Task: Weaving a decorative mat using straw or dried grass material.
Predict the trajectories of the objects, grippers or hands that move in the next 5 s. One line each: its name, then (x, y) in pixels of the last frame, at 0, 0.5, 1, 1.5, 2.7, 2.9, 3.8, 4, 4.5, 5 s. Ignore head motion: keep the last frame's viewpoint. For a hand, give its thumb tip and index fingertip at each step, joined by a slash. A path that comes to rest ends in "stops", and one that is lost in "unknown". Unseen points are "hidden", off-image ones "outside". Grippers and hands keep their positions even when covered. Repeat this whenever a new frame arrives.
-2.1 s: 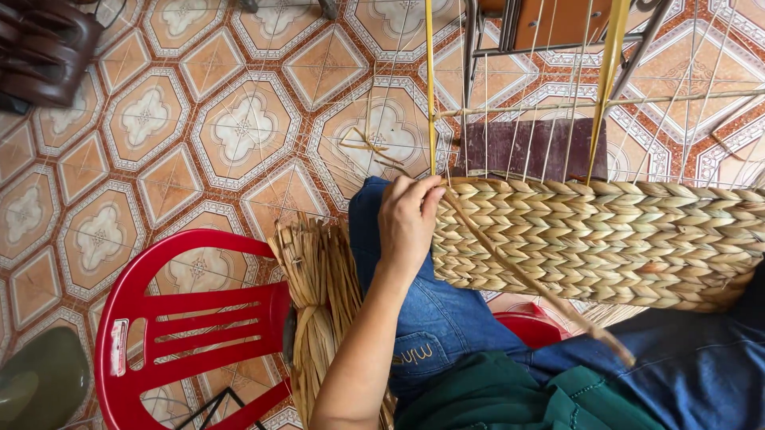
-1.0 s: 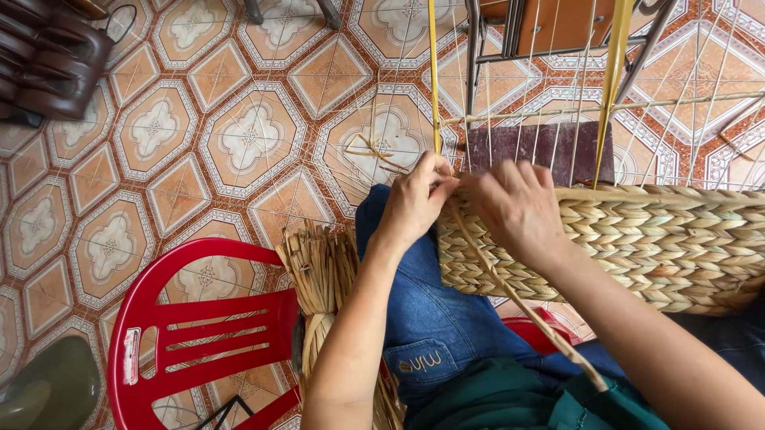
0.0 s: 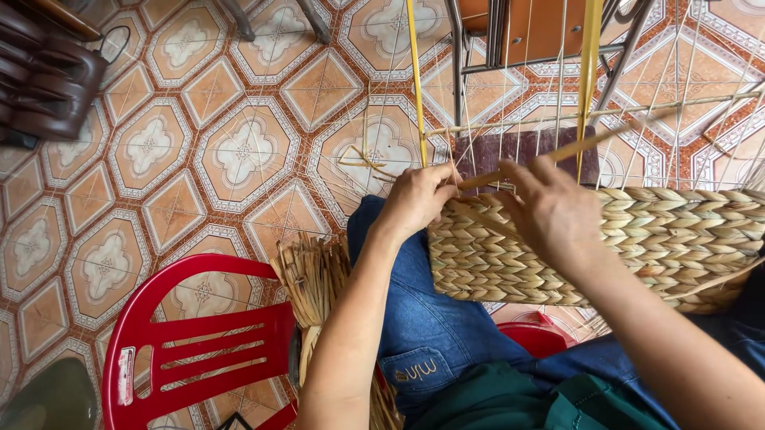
thick blunt-ended straw strand: (562, 153) (538, 189) (515, 197) (494, 204) (601, 205) (565, 160) (533, 194) (532, 196) (542, 207) (553, 219)
long tapered straw strand: (681, 291) (682, 287) (647, 193) (620, 81) (709, 216) (709, 216) (709, 216) (693, 255) (658, 115) (662, 66)
left hand: (456, 187)/(459, 185) (436, 183)/(436, 172) (475, 192)/(470, 187) (464, 184)/(462, 180) (491, 203)/(497, 191) (487, 187)/(484, 182) (481, 174)/(480, 164) (488, 186)/(478, 168) (500, 184)/(495, 183) (497, 182)/(497, 180)
right hand: (494, 193)/(500, 168) (490, 213)/(510, 189) (483, 190)/(478, 182) (507, 166)/(499, 167) (532, 209)/(521, 199) (521, 175)/(511, 155) (547, 205)/(572, 193) (535, 229)/(551, 214) (535, 197)/(529, 184) (561, 161)/(552, 168)

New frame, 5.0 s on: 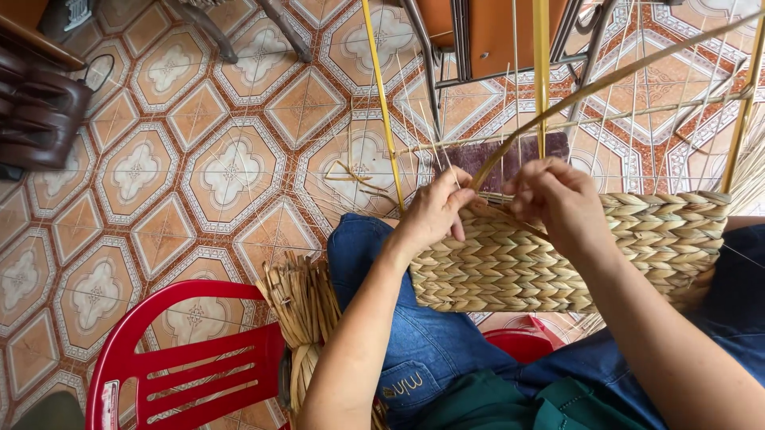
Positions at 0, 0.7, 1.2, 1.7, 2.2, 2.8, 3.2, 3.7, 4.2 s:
thick blunt-ended straw strand: (526, 225) (540, 234) (551, 187) (542, 172) (544, 203) (540, 205) (536, 207) (568, 226) (568, 226)
long tapered straw strand: (610, 79) (536, 205) (677, 234) (648, 252) (578, 248) (651, 120) (615, 103) (552, 199) (566, 207)
left hand: (472, 191)/(472, 189) (472, 181)/(469, 174) (498, 206)/(499, 201) (495, 188)/(495, 189) (483, 183)/(484, 171) (517, 195)/(508, 192) (505, 202)/(505, 192) (520, 204)/(528, 194) (489, 190)/(489, 179)
right hand: (530, 169)/(522, 175) (550, 216)/(564, 204) (544, 201)/(525, 193) (514, 206)/(518, 196) (566, 203)/(581, 198) (548, 204)/(534, 187) (533, 174)/(531, 165) (565, 203)/(566, 179) (589, 210)/(609, 206)

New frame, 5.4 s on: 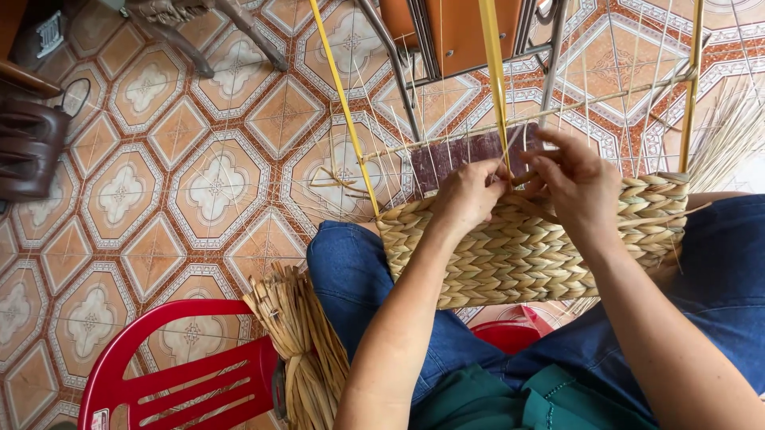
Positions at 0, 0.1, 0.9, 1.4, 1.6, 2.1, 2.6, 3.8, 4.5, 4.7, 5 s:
woven straw mat on yellow frame: (534, 242) (533, 244) (529, 223) (527, 221) (527, 220) (528, 221) (525, 232) (529, 249) (526, 252) stops
thick blunt-ended straw strand: (526, 178) (529, 180) (548, 177) (548, 177) (548, 177) (548, 177) (548, 177) (548, 177) hidden hidden hidden
long golden straw strand: hidden hidden hidden hidden hidden (288, 291) (290, 292) hidden (664, 196) (658, 188) (659, 195)
left hand: (504, 184)/(509, 182) (504, 185)/(508, 184) (310, 306)/(310, 297) (319, 309)/(312, 309) (316, 303)/(308, 299) (299, 299)/(299, 296) (310, 303)/(309, 295) (415, 228)/(418, 214) (493, 187)/(501, 191) stops
right hand: (536, 162)/(540, 131) (551, 167)/(549, 145) (632, 180)/(612, 177) unknown

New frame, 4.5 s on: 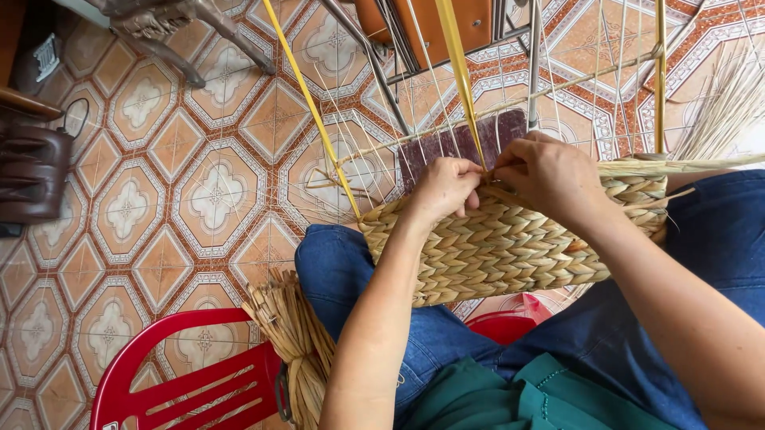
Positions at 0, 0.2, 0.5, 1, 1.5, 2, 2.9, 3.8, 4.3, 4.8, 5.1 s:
woven straw mat on yellow frame: (516, 235) (514, 235) (513, 232) (510, 238) (510, 240) (513, 243) (512, 248) (497, 221) stops
long tapered straw strand: (639, 207) (639, 207) (639, 207) (518, 204) (564, 77) (551, 173) hidden hidden hidden hidden (667, 177)
long golden straw strand: (651, 166) (646, 158) (646, 165) (656, 171) (695, 227) (556, 213) (697, 196) (529, 176) stops
long pale straw strand: hidden hidden hidden hidden hidden hidden hidden hidden hidden (260, 274) (514, 252)
left hand: (476, 174)/(485, 177) (469, 173)/(480, 175) (471, 170)/(481, 180) (488, 204)/(506, 170) (489, 186)/(484, 184) (500, 169)/(509, 170) (524, 190)/(529, 180) (280, 310)/(280, 303) (321, 309)/(316, 307) (277, 295)/(273, 285) (480, 268)/(481, 255)
right hand: (494, 178)/(503, 164) (498, 165)/(508, 162) (491, 174)/(499, 169) (534, 221)/(533, 205) (506, 179)/(515, 155) (544, 183)/(535, 160) (549, 201)/(551, 185) unknown

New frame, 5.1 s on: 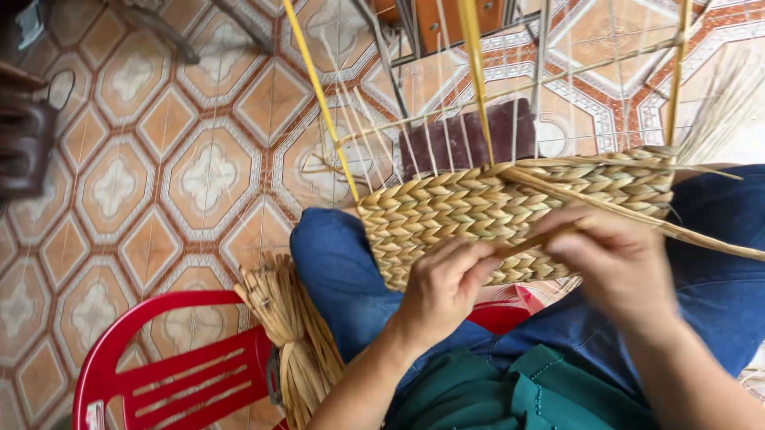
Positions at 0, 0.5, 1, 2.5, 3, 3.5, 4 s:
woven straw mat on yellow frame: (514, 221) (514, 230) (512, 233) (517, 233) (516, 236) stops
long golden straw strand: (628, 214) (664, 240) (730, 262) (600, 76) (742, 199) (740, 199) outside
long pale straw strand: (526, 242) (612, 205) (707, 165) (714, 196) (740, 167) (737, 158) outside
left hand: (491, 257)/(493, 244) (520, 169)/(516, 159) (509, 194)/(505, 190) (525, 162)/(527, 155) (544, 165)/(550, 157) (540, 163)/(530, 144) (558, 177)/(560, 169)
right hand: (553, 253)/(541, 227) (737, 196)/(737, 171) (533, 181)/(532, 161) (578, 145)/(567, 148) (567, 171)/(569, 151) (582, 201)/(599, 168) (621, 173)/(587, 156)

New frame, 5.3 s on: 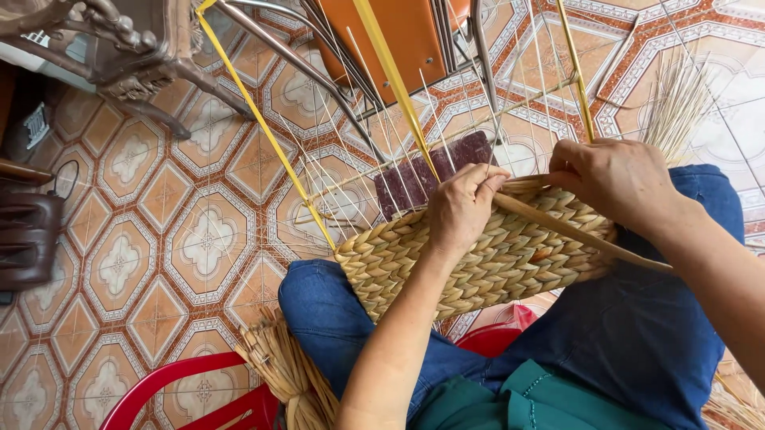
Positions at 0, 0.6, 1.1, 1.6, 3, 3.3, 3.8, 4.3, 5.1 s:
woven straw mat on yellow frame: (478, 253) (473, 253) (494, 247) (418, 270) (462, 308) (455, 263) (414, 241) (387, 261) (404, 273)
long golden straw strand: (580, 235) (608, 244) (576, 207) (535, 227) (431, 291) (513, 275) (560, 239) (550, 241) (587, 270)
long pale straw strand: (535, 182) (564, 184) (557, 176) (504, 170) (597, 252) (578, 202) (548, 155) (521, 162) (541, 192)
few thin pale reed sticks: hidden hidden hidden hidden hidden hidden (640, 240) outside (485, 217)
left hand: (504, 179)/(504, 176) (492, 182)/(489, 180) (520, 173)/(515, 172) (415, 201)/(412, 194) (404, 270)/(404, 261) (411, 219)/(411, 210) (417, 178)/(417, 173) (405, 188)/(403, 181) (485, 249)/(493, 247)
right hand: (546, 179)/(564, 167) (610, 169)/(646, 165) unknown

